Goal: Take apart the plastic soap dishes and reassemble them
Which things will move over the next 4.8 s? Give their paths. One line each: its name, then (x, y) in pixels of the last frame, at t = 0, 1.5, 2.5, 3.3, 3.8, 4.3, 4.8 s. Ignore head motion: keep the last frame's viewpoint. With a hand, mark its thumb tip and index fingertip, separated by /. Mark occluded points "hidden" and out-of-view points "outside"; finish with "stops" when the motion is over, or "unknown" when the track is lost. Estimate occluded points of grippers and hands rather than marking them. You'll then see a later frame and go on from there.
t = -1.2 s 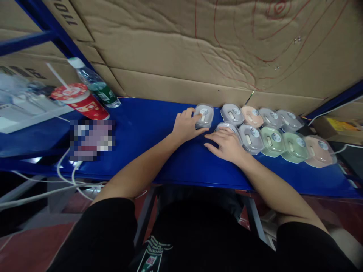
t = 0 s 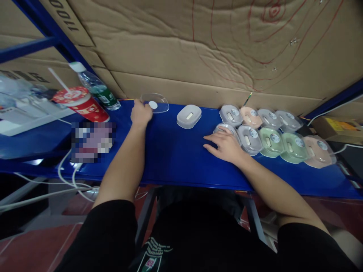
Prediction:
gray slotted soap dish tray: (189, 116) (190, 115) (171, 109) (153, 112) (160, 110) (152, 109) (151, 110)
white soap dish base: hidden hidden (188, 119) (182, 119) (186, 119) (176, 115) (176, 113)

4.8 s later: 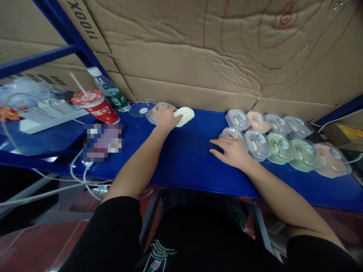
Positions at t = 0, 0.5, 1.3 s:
gray slotted soap dish tray: (159, 113) (163, 113) (167, 111)
left hand: (179, 113)/(174, 111) (169, 107)/(158, 112) (177, 112)/(170, 110)

